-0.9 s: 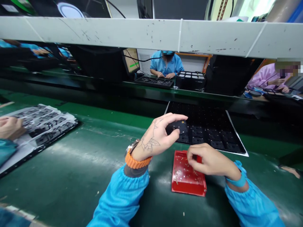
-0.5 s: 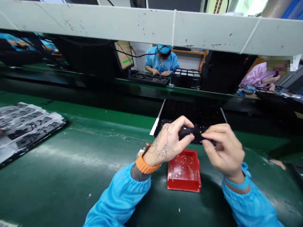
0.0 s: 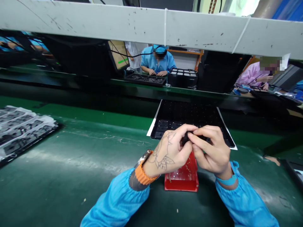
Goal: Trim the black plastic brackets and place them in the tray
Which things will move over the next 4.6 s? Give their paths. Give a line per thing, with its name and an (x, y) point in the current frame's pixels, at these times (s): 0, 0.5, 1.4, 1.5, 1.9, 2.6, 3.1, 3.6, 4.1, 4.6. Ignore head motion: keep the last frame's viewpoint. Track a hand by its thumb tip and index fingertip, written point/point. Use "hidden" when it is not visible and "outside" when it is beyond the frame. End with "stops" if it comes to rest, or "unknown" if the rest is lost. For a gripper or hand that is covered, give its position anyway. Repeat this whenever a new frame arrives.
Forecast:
black plastic bracket: (193, 138) (194, 139) (192, 140) (192, 139) (180, 126) (177, 123) (179, 124) (191, 133) (192, 133) (194, 136)
left hand: (190, 142)/(199, 132) (188, 140)/(197, 129) (189, 141)/(199, 133) (190, 141)/(200, 134) (177, 126)/(180, 112) (173, 124)/(175, 111) (177, 125)/(178, 114) (188, 133)/(191, 127) (189, 134)/(191, 128) (190, 131)/(190, 130)
right hand: (195, 142)/(187, 138) (193, 143)/(184, 136) (194, 144)/(186, 141) (195, 144)/(186, 142) (202, 142)/(207, 145) (189, 163)/(186, 166) (189, 159)/(188, 163) (199, 131)/(197, 129) (202, 130)/(198, 129) (201, 129)/(198, 132)

